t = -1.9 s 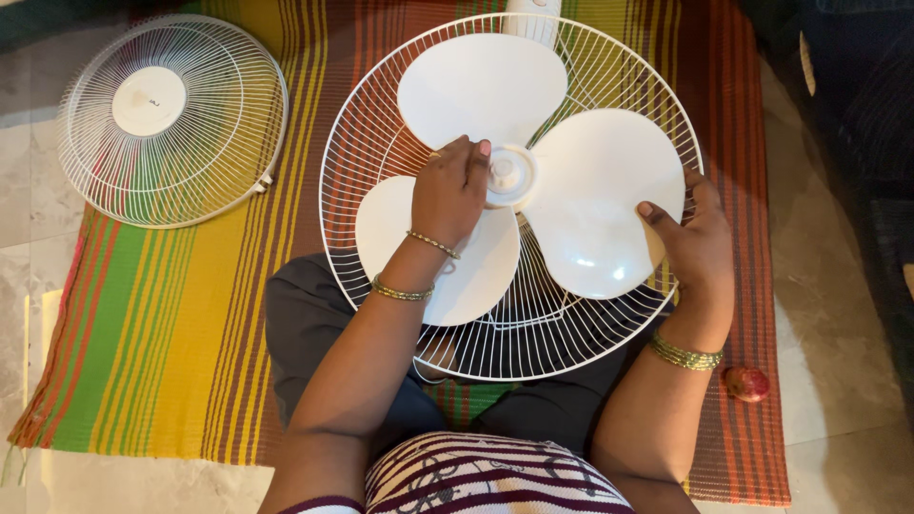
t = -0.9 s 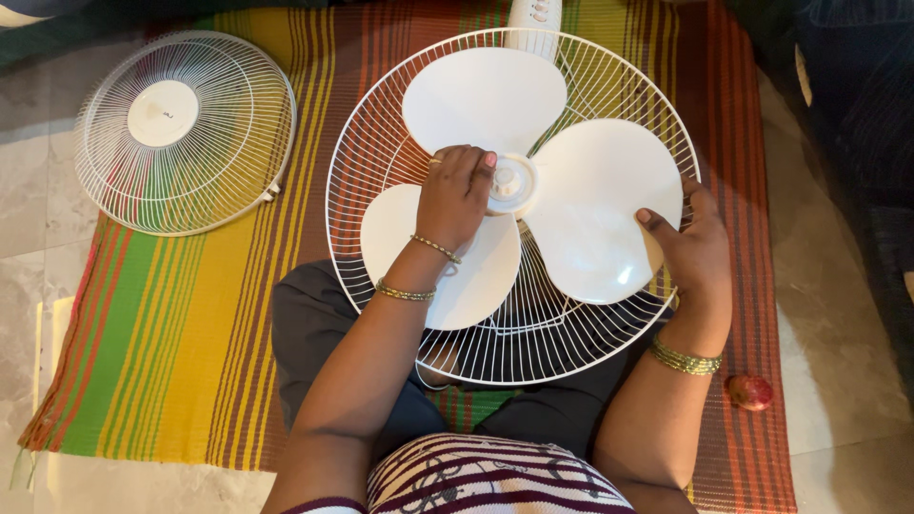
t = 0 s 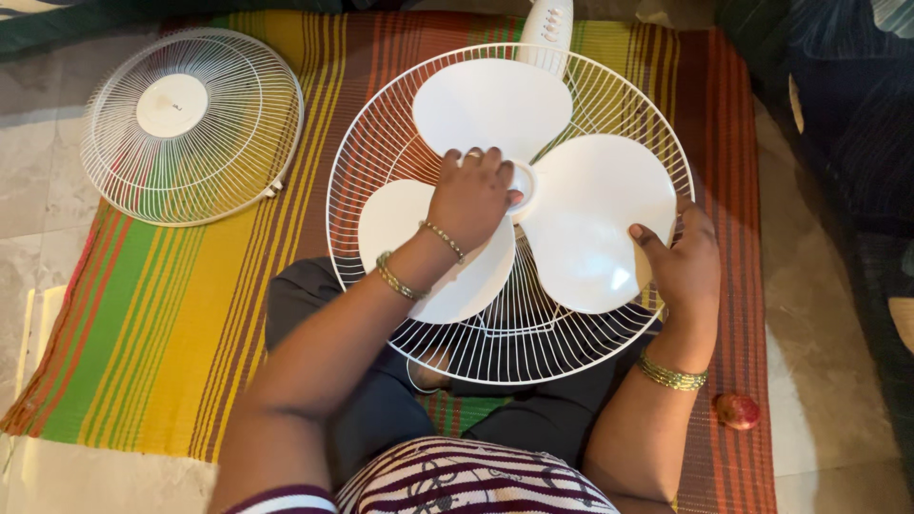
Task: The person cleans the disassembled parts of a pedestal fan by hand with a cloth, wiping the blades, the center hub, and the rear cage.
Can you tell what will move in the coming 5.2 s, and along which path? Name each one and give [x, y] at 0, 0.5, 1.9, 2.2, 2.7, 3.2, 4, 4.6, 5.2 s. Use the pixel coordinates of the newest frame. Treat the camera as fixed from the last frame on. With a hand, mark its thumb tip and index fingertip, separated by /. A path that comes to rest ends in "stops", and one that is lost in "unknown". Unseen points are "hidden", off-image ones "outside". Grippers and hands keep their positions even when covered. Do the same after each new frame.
white fan blade cap nut: [504, 186] [513, 185] [519, 184] [516, 182] [515, 183] [511, 185] [517, 185] [524, 183] [528, 190]
left hand: [517, 197]/[496, 180] [504, 192]/[511, 193] [537, 177]/[510, 179] [534, 174]/[504, 183] [533, 175]/[505, 182] [499, 199]/[504, 175] [530, 172]/[522, 153] [541, 193]/[507, 170] [532, 208]/[534, 176]

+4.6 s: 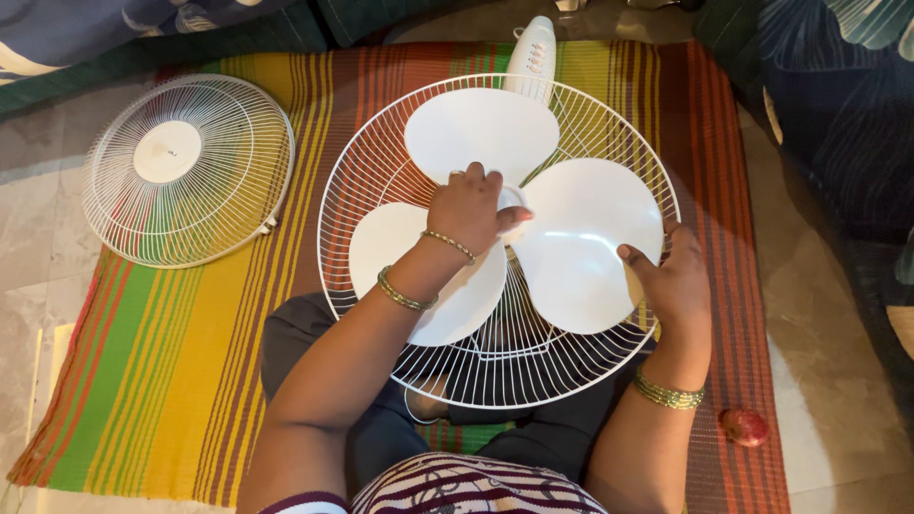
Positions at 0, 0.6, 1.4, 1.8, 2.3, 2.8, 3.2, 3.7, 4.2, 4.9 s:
white fan blade cap nut: [507, 204] [510, 211] [477, 202] [471, 209] [465, 216] [473, 214] [478, 245] [471, 263] [474, 291] [467, 283]
cream cleaning cloth: hidden hidden hidden hidden hidden hidden hidden hidden [675, 195] [612, 271]
left hand: [525, 213]/[490, 192] [515, 229]/[515, 198] [461, 189]/[481, 182] [456, 196]/[477, 194] [456, 205]/[471, 198] [467, 199]/[476, 198] [471, 229]/[483, 221] [458, 247]/[478, 250] [476, 270]/[491, 274] [487, 284]/[491, 276]
right hand: [621, 249]/[658, 228] [625, 248]/[660, 226] [640, 477]/[674, 444] [586, 447]/[602, 424] [738, 417]/[738, 403] [729, 265]/[727, 236] [592, 277]/[580, 269] [558, 296]/[555, 290] [707, 198]/[713, 190] [626, 263]/[632, 228]

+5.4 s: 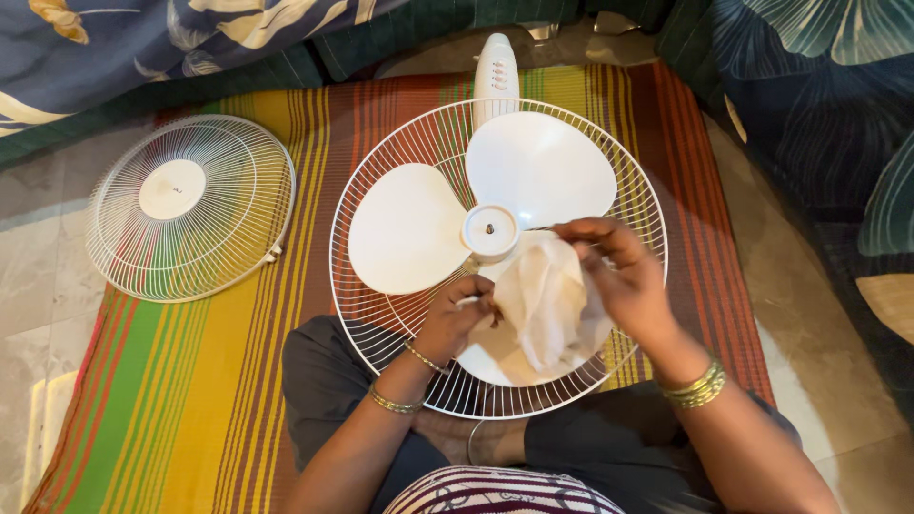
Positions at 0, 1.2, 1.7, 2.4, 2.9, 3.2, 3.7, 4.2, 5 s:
white fan blade cap nut: [470, 304] hidden hidden hidden [463, 294] [432, 288] [389, 258] [323, 226] hidden
cream cleaning cloth: [544, 297] [532, 275] [510, 292] [555, 258] [528, 254] [503, 252] [501, 222] [506, 190] [519, 263]
left hand: [494, 301]/[500, 295] [544, 329]/[519, 295] [524, 295]/[512, 249] [508, 298]/[519, 292] [448, 271]/[451, 245] [406, 254]/[424, 239] [361, 231]/[377, 217] [297, 197]/[323, 179] [455, 241]/[470, 226]
right hand: [576, 251]/[571, 228] [581, 304]/[575, 291] [519, 320]/[512, 290] [582, 244]/[565, 243] [615, 217]/[608, 211] [579, 282]/[584, 234] [608, 224]/[610, 217] [710, 188]/[712, 172] [649, 239]/[644, 219]

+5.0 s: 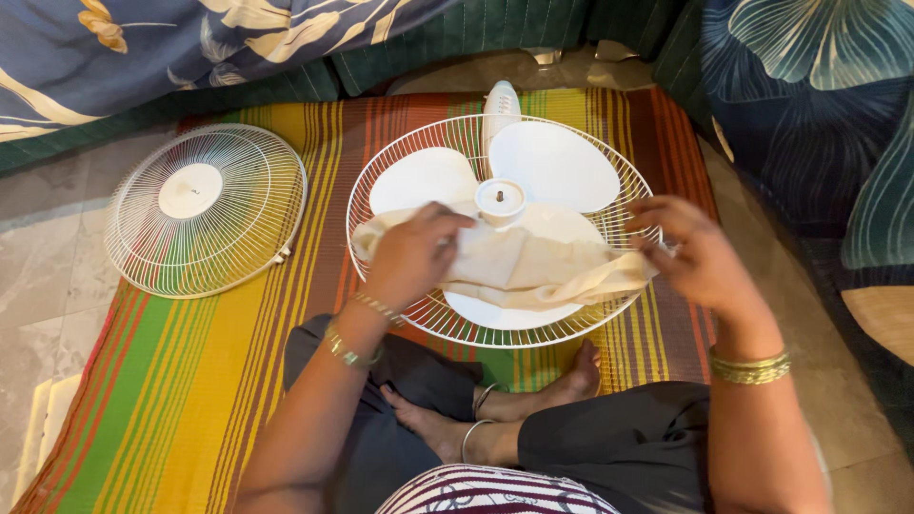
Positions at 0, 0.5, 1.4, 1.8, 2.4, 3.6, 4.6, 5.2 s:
white fan blade cap nut: hidden hidden [445, 251] [461, 242] [440, 248] hidden [483, 252] [499, 270]
cream cleaning cloth: [514, 266] [517, 261] [560, 233] [536, 242] [548, 241] [540, 256] [597, 242] [570, 244]
left hand: [455, 243]/[469, 229] [494, 264]/[496, 253] [467, 205]/[473, 216] [463, 184]/[475, 195] [441, 195]/[448, 198] [430, 235]/[438, 224] [520, 225]/[501, 224] [563, 283]/[586, 256]
right hand: [636, 247]/[631, 228] [636, 279]/[630, 267] [690, 197]/[709, 165] [678, 207]/[653, 233] [666, 216]/[667, 184] [641, 248]/[640, 233] [705, 211]/[712, 212] [588, 262]/[590, 236]

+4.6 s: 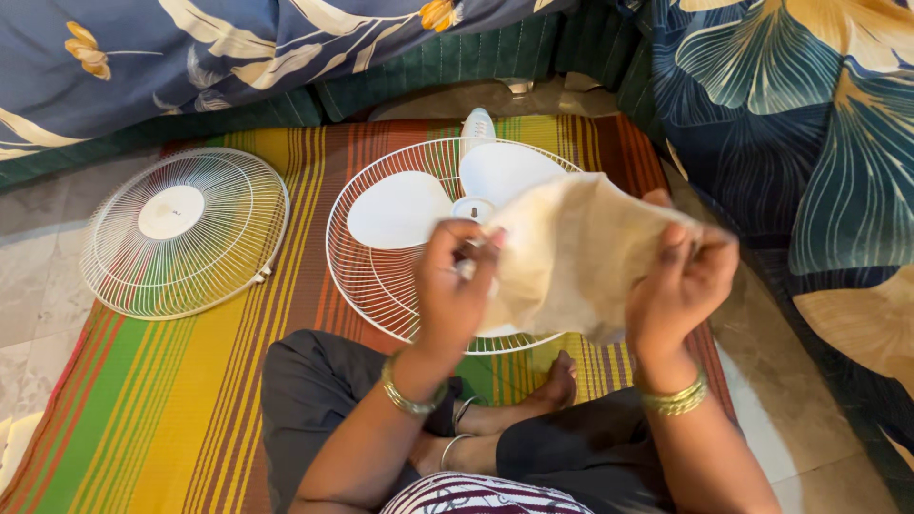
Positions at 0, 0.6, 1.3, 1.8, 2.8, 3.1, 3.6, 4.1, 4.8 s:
white fan blade cap nut: [467, 267] [482, 283] [505, 309] hidden hidden hidden hidden hidden hidden
cream cleaning cloth: [574, 257] [549, 259] [620, 298] [593, 295] [631, 313] [631, 320] [671, 318] [643, 365] [612, 403]
left hand: [502, 241]/[483, 240] [543, 296]/[564, 270] [553, 307]/[551, 295] [545, 295]/[539, 284] [569, 362]/[563, 346] [556, 396]/[560, 396] [585, 359]/[577, 293] [604, 388]/[570, 372] [598, 406]/[609, 392]
right hand: [672, 227]/[678, 229] [567, 277]/[567, 252] [692, 277]/[701, 275] [649, 300]/[693, 218] [700, 252]/[700, 256] [772, 231]/[767, 235] [712, 282]/[711, 290] [681, 299]/[680, 294] [569, 296]/[564, 287]

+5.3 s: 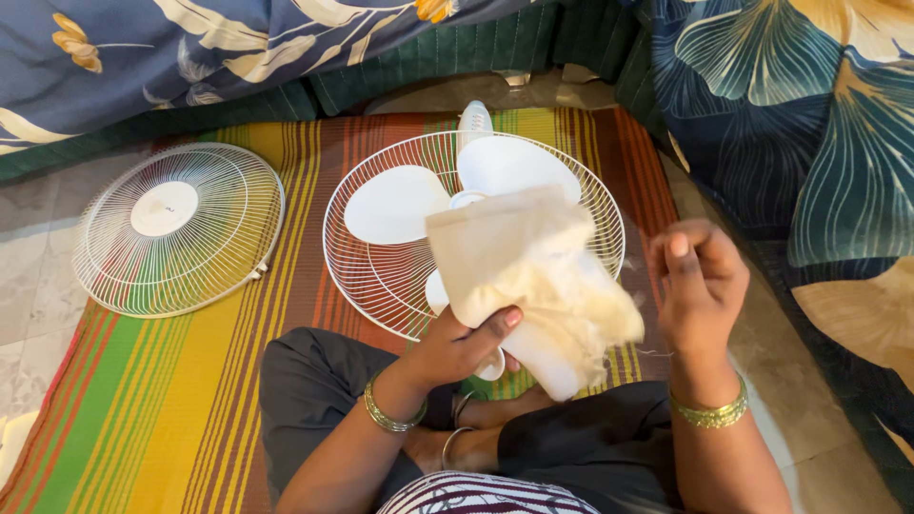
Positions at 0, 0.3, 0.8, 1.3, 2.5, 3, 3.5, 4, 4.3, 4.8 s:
white fan blade cap nut: [490, 364] [499, 365] [494, 351] [490, 359] [472, 420] [468, 438] [465, 457] hidden hidden hidden
cream cleaning cloth: [536, 286] [518, 278] [531, 296] [533, 301] [483, 328] [506, 407] [512, 418] [515, 428] [639, 382] [643, 344]
left hand: [514, 320]/[528, 310] [525, 329]/[536, 313] [513, 305]/[527, 294] [531, 321]/[536, 295] [477, 361]/[497, 353] [500, 430]/[492, 405] [490, 408]/[498, 383] [519, 394]/[507, 366] outside/[481, 499] outside/[569, 488]
right hand: [671, 238]/[656, 250] [566, 296]/[578, 284] [564, 283]/[573, 273] [546, 333]/[565, 248] [509, 358]/[495, 344] [469, 426]/[492, 380] [552, 351]/[529, 361] [558, 389]/[520, 399] [710, 345]/[647, 351] [695, 295]/[664, 310]

